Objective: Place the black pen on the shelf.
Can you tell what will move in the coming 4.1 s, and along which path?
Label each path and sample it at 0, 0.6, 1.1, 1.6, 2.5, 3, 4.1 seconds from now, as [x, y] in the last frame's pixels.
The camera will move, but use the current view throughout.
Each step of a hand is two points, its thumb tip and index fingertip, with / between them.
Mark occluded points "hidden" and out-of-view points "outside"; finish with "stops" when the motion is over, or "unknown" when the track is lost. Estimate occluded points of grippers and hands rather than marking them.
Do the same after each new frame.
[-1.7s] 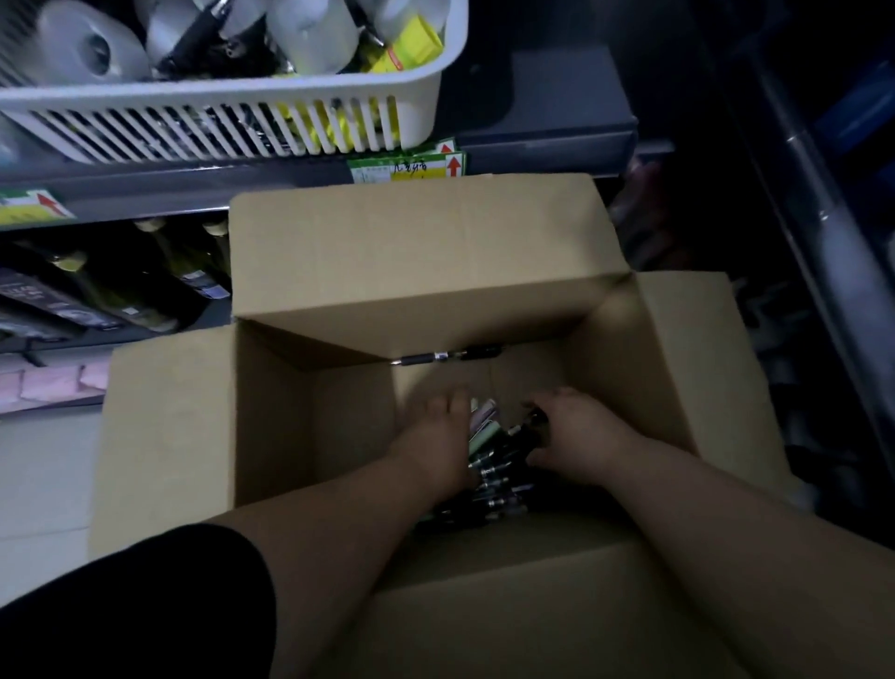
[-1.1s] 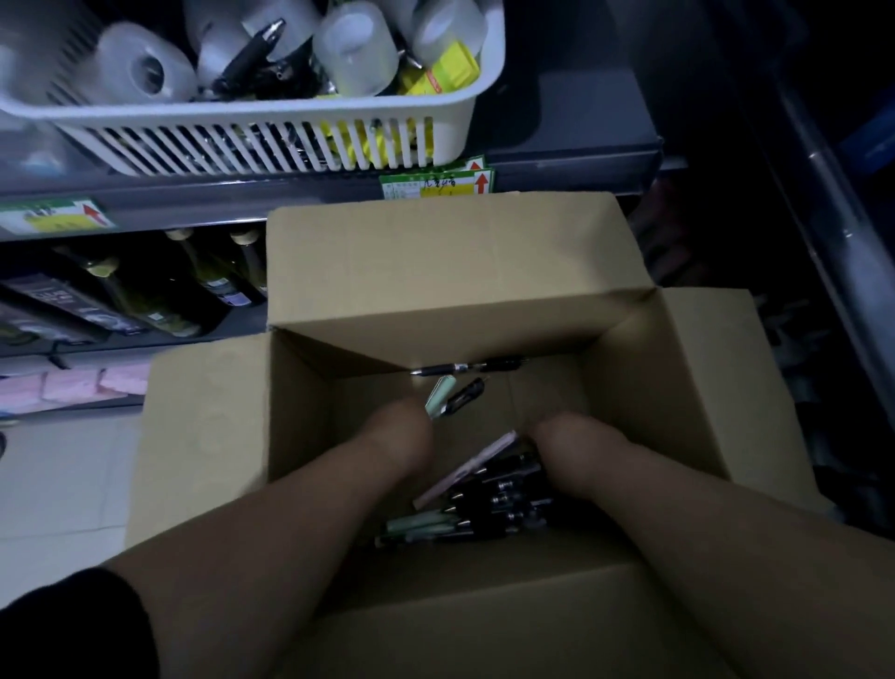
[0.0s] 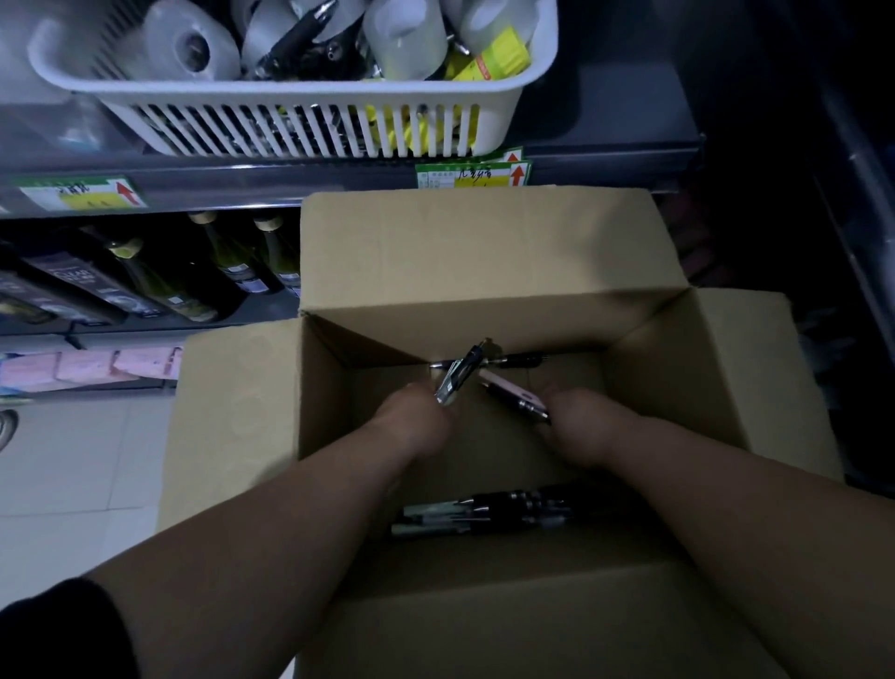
black retractable pen: [464, 368] [544, 377] outside hidden hidden hidden hidden
pastel green pen: [450, 384] [481, 478] outside hidden hidden hidden hidden
wrapped pastel green pen: hidden [465, 510] outside hidden hidden hidden hidden
pastel pink pen: [512, 391] [637, 380] outside hidden hidden hidden hidden
black retractable pen: [517, 405] [645, 451] outside hidden hidden hidden hidden
left hand: [449, 402]/[433, 397] [541, 430]/[545, 433] outside unknown
right hand: [539, 420]/[542, 402] [619, 431]/[617, 435] outside unknown

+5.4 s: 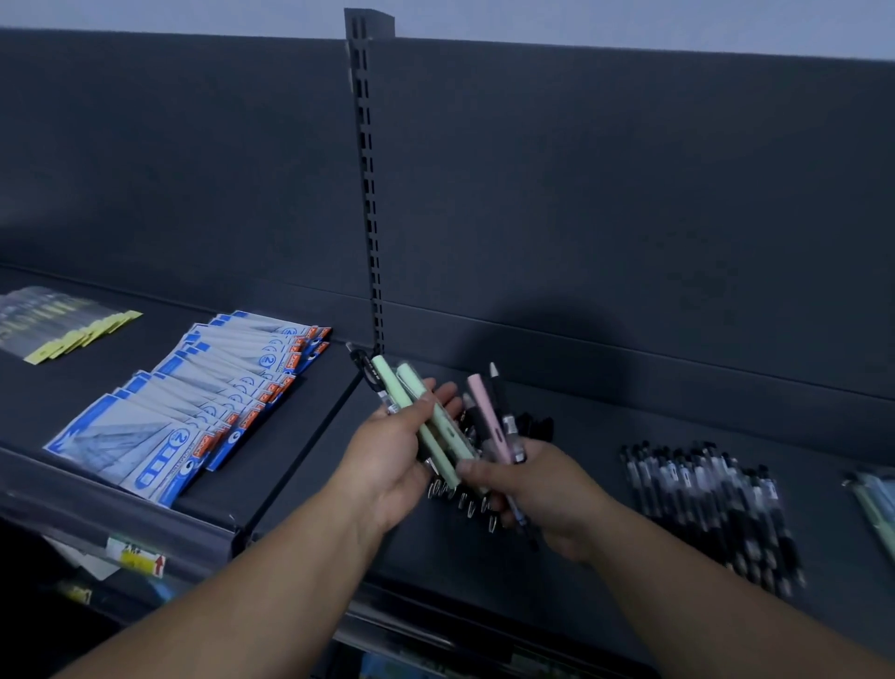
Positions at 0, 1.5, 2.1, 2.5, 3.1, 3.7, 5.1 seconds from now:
black retractable pen: [372, 378] [481, 404] [774, 445] outside outside outside outside
pastel green pen: [414, 420] [490, 460] [760, 517] outside outside outside outside
wrapped pastel green pen: [439, 423] [525, 457] [860, 500] outside outside outside outside
pastel pink pen: [489, 419] [593, 436] outside outside outside outside outside
black retractable pen: [509, 424] [605, 440] outside outside outside outside outside
left hand: [437, 394]/[445, 379] [526, 441]/[528, 441] [802, 465]/[808, 484] outside outside outside outside
right hand: [451, 467]/[475, 464] [558, 467]/[571, 469] [849, 503]/[843, 507] outside outside outside outside

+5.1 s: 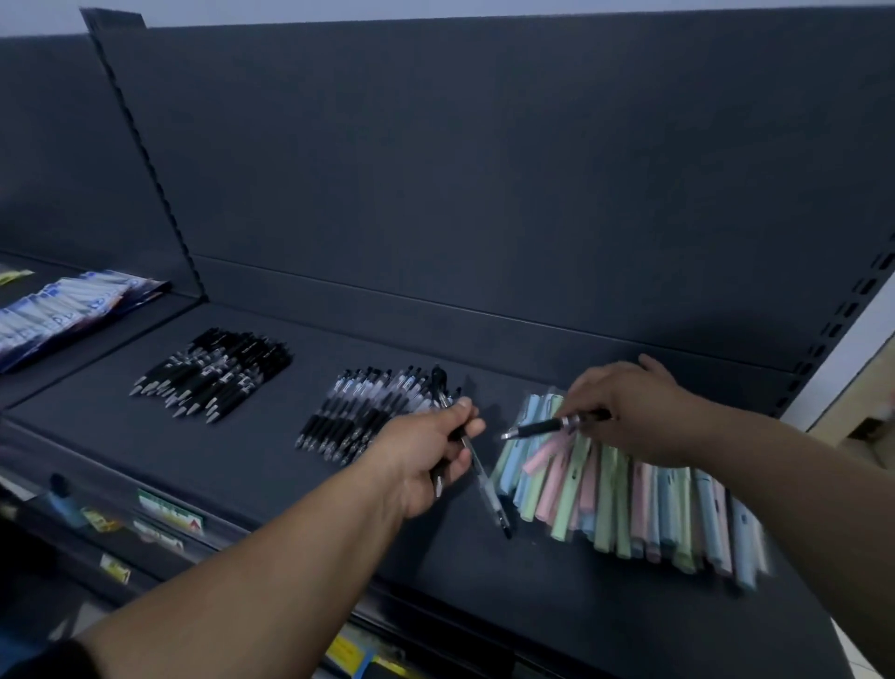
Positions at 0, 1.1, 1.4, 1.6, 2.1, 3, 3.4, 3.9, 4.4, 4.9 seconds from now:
black retractable pen: [442, 413] [453, 412] [365, 380] [323, 369] [261, 352] [173, 395] hidden hidden hidden hidden
pastel pink pen: [548, 451] [557, 470] [557, 470] hidden hidden hidden hidden hidden hidden hidden
black retractable pen: [555, 424] [529, 374] [507, 399] [480, 414] [374, 442] [327, 356] [286, 396] [271, 400] [271, 400] hidden
clear gel pen: [484, 483] [471, 505] [401, 466] [364, 433] [303, 381] hidden hidden hidden hidden hidden
left hand: [475, 400]/[482, 412] [488, 416]/[481, 429] [408, 375]/[398, 388] [361, 348]/[363, 362] [293, 342]/[295, 348] [193, 370]/[205, 354] [141, 359]/[166, 338] [168, 351]/[185, 331] [195, 361]/[204, 338] [307, 421]/[303, 405]
right hand: [573, 421]/[547, 421] [545, 384]/[559, 386] [512, 361]/[515, 349] [454, 357]/[442, 357] [289, 387]/[306, 404] [286, 358]/[294, 361] [244, 356]/[291, 356] [187, 423]/[258, 367] [296, 386]/[320, 364] [360, 391]/[366, 378]

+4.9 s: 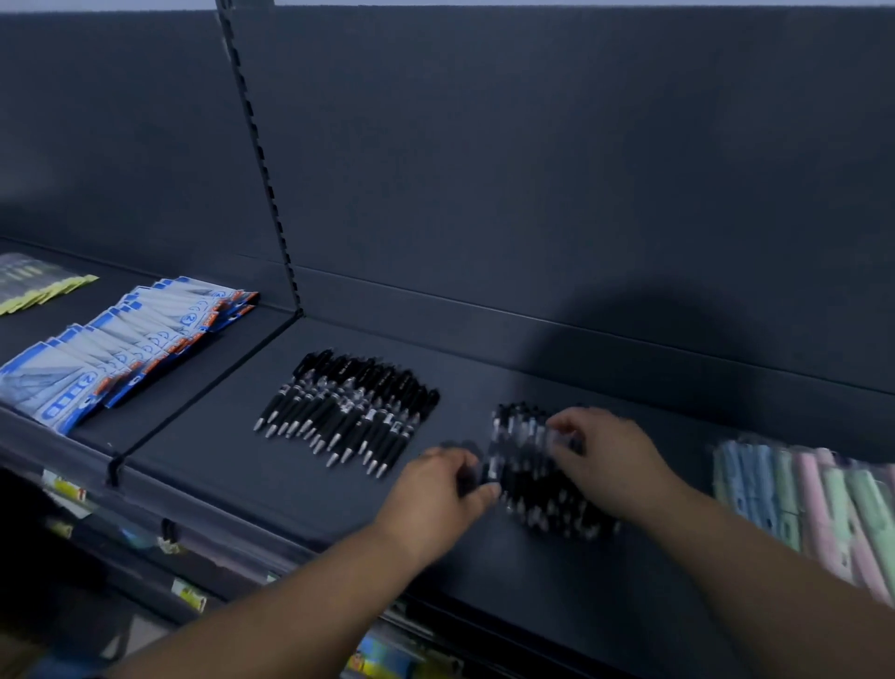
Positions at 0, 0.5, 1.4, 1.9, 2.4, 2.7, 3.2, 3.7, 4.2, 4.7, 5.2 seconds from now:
pile of clear gel pens: [538, 473] [544, 470] [553, 471] [555, 471] [566, 469] [576, 465] [547, 476] hidden hidden hidden hidden
left hand: [497, 478]/[477, 454] [496, 442]/[488, 430] [581, 535]/[532, 435] [579, 531]/[529, 436] [583, 533]/[530, 436] [597, 519]/[538, 431] [523, 515]/[479, 449] outside outside outside outside
right hand: [548, 441]/[544, 423] [566, 460]/[555, 415] [567, 453]/[558, 421] [552, 393]/[545, 384] [575, 379]/[574, 368] [629, 469]/[645, 433] [570, 460]/[570, 452] [87, 666]/[108, 577] outside outside outside

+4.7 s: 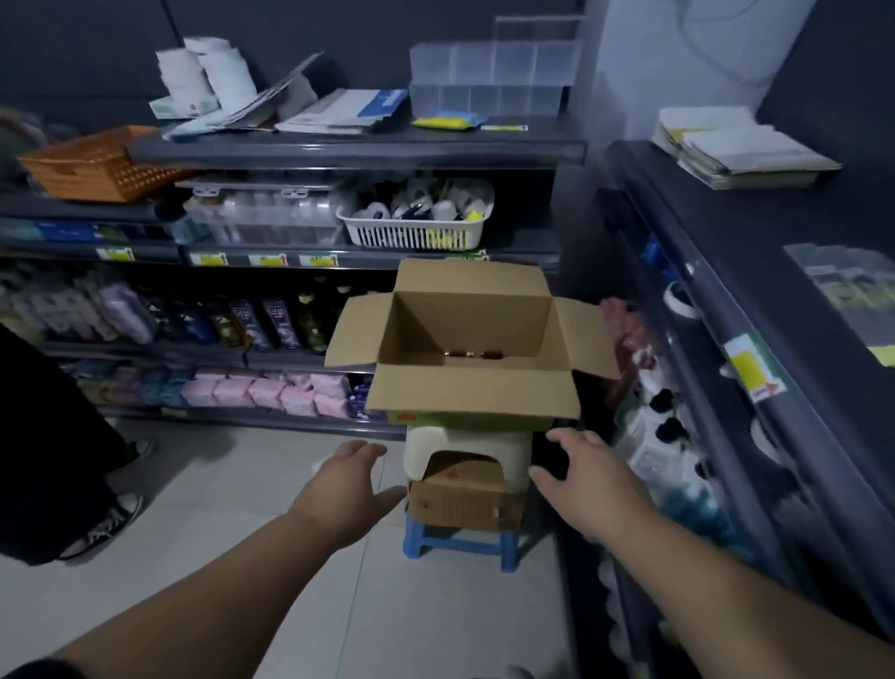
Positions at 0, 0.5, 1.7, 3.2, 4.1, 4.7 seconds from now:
bunch of black pens: hidden hidden [481, 385] [468, 350] [494, 318] [572, 309]
pastel green pen: hidden hidden [461, 385] [458, 369] [468, 338] [544, 296]
pastel green pen: hidden hidden [471, 402] [458, 377] [474, 343] [530, 317]
clear gel pen: hidden hidden hidden [452, 362] [464, 332] [534, 292]
left hand: [408, 482]/[385, 437] [444, 355]/[433, 337] [459, 388]/[456, 375] [442, 372]/[444, 369] [466, 339]/[465, 338] [532, 302]/[541, 305]
right hand: [532, 460]/[548, 425] [510, 354]/[521, 337] [496, 386]/[493, 380] [488, 353]/[479, 349] [493, 337]/[499, 335] [554, 314]/[554, 320]

